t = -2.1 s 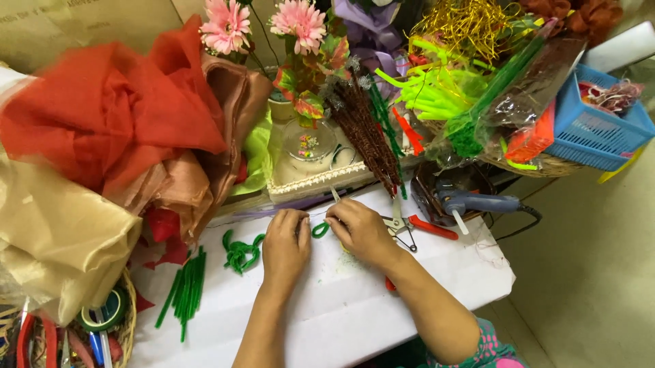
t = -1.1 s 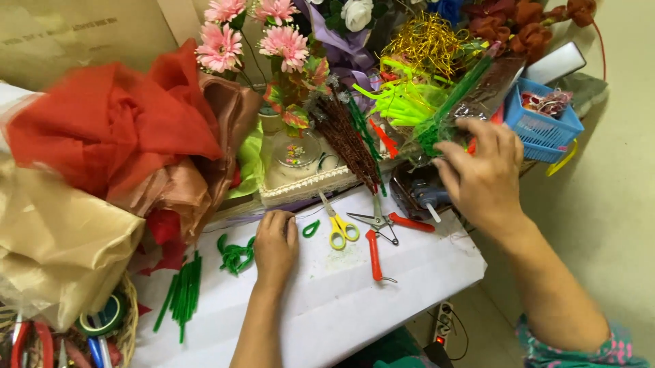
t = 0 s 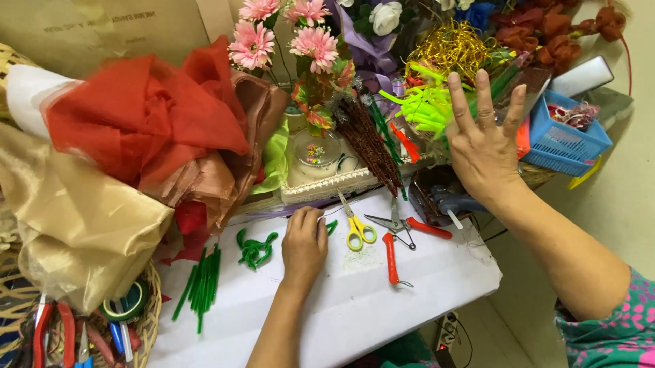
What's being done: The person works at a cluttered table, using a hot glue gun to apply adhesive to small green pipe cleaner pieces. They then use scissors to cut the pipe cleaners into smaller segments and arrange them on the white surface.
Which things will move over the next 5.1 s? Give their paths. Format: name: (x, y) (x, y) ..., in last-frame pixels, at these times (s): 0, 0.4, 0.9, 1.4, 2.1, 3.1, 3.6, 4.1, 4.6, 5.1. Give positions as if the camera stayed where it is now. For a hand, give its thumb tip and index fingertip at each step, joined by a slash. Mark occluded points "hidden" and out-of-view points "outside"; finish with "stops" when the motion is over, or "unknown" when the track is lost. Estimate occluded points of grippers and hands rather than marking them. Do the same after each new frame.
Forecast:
left hand: (321, 221)/(321, 214) (436, 228)/(437, 203) (473, 185)/(460, 161) (477, 190)/(465, 142) (462, 195)/(446, 167) (451, 169)/(432, 127) (458, 177)/(442, 133) (451, 181)/(442, 146) (466, 186)/(462, 137) (467, 185)/(465, 146)
right hand: (463, 122)/(461, 129) (466, 123)/(466, 132) (467, 122)/(469, 125) (461, 128)/(468, 128) (436, 162)/(454, 133) (466, 122)/(466, 129) (453, 122)/(452, 116) (441, 128)/(443, 129) (460, 119)/(460, 128) (461, 123)/(459, 129)

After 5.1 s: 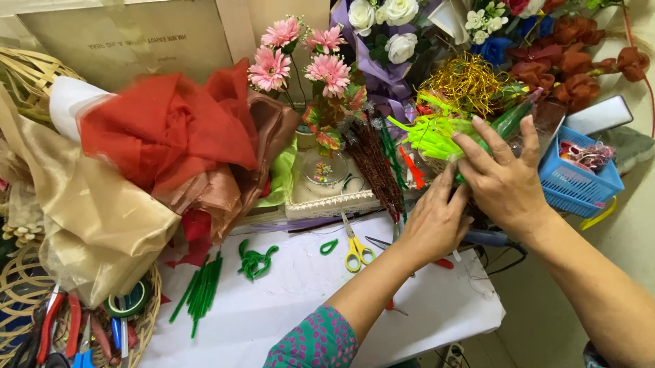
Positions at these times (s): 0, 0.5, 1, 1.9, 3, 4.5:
bunch of long green pipe cleaners: hidden hidden hidden (452, 168) (439, 184) (304, 242)
left hand: (468, 218)/(468, 179) (468, 220)/(462, 172) (464, 213)/(456, 175) (459, 219)/(460, 172) (460, 208)/(443, 160) (254, 245)/(279, 238)
right hand: (464, 156)/(461, 162) (470, 145)/(472, 145) (465, 148)/(471, 150) (449, 161)/(451, 150) (405, 209)/(405, 206) (451, 192)/(454, 154)

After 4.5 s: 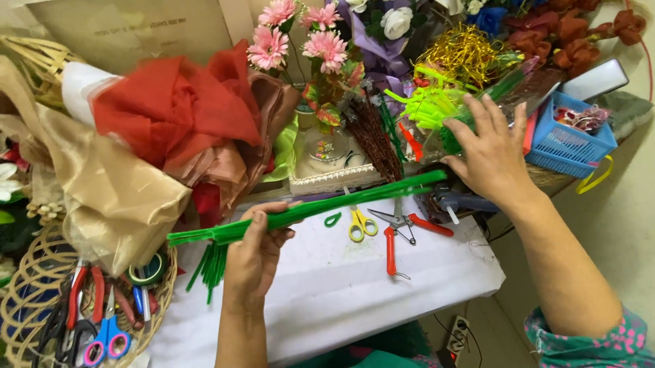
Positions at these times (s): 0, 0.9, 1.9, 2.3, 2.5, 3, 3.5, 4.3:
bunch of long green pipe cleaners: (307, 209) (275, 307) (290, 308) (291, 308) (293, 304) (300, 301) stops
left hand: (260, 212)/(283, 206) (231, 303)/(244, 293) (213, 276)/(206, 280) (224, 270)/(213, 262) (274, 298)/(267, 284) (296, 307)/(294, 292) (295, 311)/(293, 297) (329, 268)/(324, 249)
right hand: (447, 159)/(448, 121) (353, 296)/(332, 285) (348, 302)/(336, 282) (339, 309)/(329, 280) (367, 282)/(363, 270) (386, 268)/(390, 252) (376, 264)/(379, 251) (348, 229)/(350, 208)

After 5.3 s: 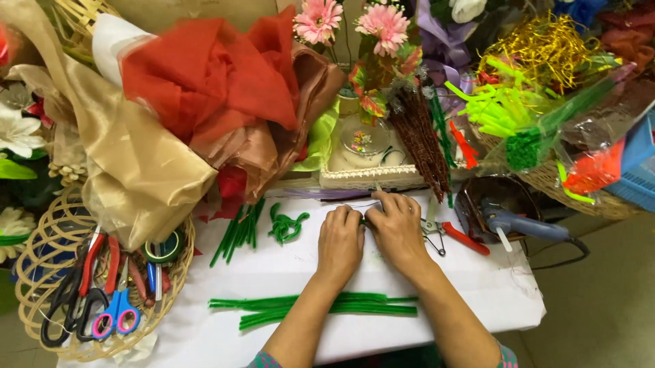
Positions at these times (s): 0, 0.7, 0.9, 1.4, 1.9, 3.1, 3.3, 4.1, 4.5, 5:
small green pipe cleaner loop: (363, 222) (356, 214) (354, 212) (365, 211) (369, 212) (358, 210) (357, 209) (363, 223) (371, 224) (375, 229)
yellow-handled scissors: (380, 194) (380, 194) (380, 194) (380, 194) (380, 194) (380, 194) (380, 194) (404, 190) (391, 188) (373, 193)
left hand: (361, 228)/(359, 222) (360, 218)/(365, 207) (357, 216)/(360, 204) (361, 217)/(362, 199) (359, 212)/(363, 202) (367, 219)/(372, 213) (354, 213)/(358, 206) (365, 223)/(365, 219) (365, 226)/(368, 227) (370, 227)/(370, 228)
right hand: (369, 221)/(373, 220) (374, 214)/(371, 215) (373, 215)/(371, 205) (377, 213)/(375, 215) (378, 211)/(373, 208) (375, 216)/(373, 220) (401, 195)/(395, 197) (395, 196)/(393, 195) (389, 199)/(384, 194) (374, 199)/(369, 190)

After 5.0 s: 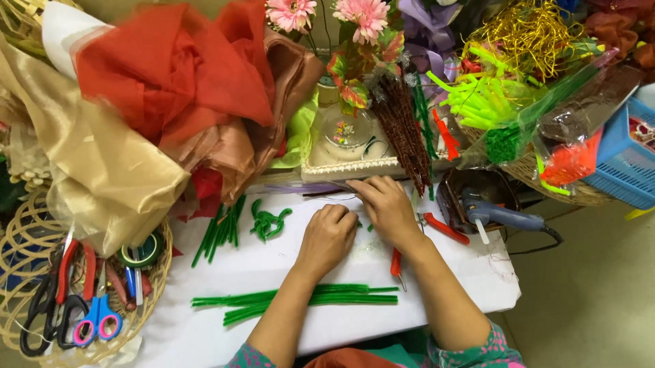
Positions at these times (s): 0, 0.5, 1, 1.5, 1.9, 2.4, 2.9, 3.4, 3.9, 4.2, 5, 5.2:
single long green pipe cleaner: hidden hidden hidden hidden (283, 295) (277, 279) (284, 269) (287, 272) (294, 283) (297, 287) (301, 296) (281, 290)
left hand: (353, 222)/(354, 223) (321, 218)/(315, 200) (274, 247)/(271, 228) (297, 305)/(290, 288) (280, 301)/(284, 297) (274, 288)/(281, 273) (281, 277)/(285, 268) (284, 277)/(289, 268) (294, 288)/(297, 283) (299, 291)/(300, 289) (323, 288)/(337, 275) (309, 281)/(316, 264)
right hand: (356, 195)/(351, 186) (345, 191)/(343, 185) (410, 276)/(410, 275) (406, 281)/(409, 269) (405, 277)/(408, 267) (406, 277)/(408, 267) (405, 278)/(408, 267) (406, 276)/(410, 266) (381, 279)/(381, 264) (345, 291)/(342, 284) (348, 295)/(348, 276) (394, 258)/(395, 241)

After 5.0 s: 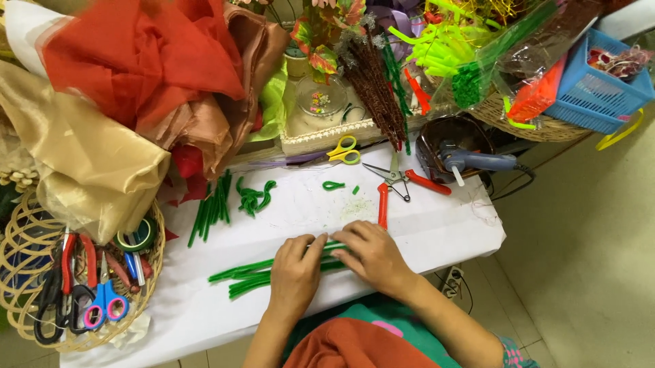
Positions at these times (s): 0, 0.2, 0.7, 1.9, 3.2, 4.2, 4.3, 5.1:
red-handled snips: (395, 178) (395, 178) (396, 184) (340, 253) (387, 204) (357, 202) stops
single long green pipe cleaner: (292, 257) (272, 255) (273, 240) (238, 217) (269, 252) (293, 224) stops
left hand: (312, 249)/(323, 235) (299, 244)/(303, 227) (304, 226)/(310, 213) (237, 224)/(241, 209) (299, 226)/(303, 212) (325, 198)/(312, 169) stops
right hand: (335, 250)/(334, 233) (377, 212)/(376, 197) (372, 220)/(401, 177) (360, 277)/(344, 241) (394, 227)/(395, 193) (374, 228)/(364, 196) (372, 228)/(363, 197) (373, 221)/(362, 194)

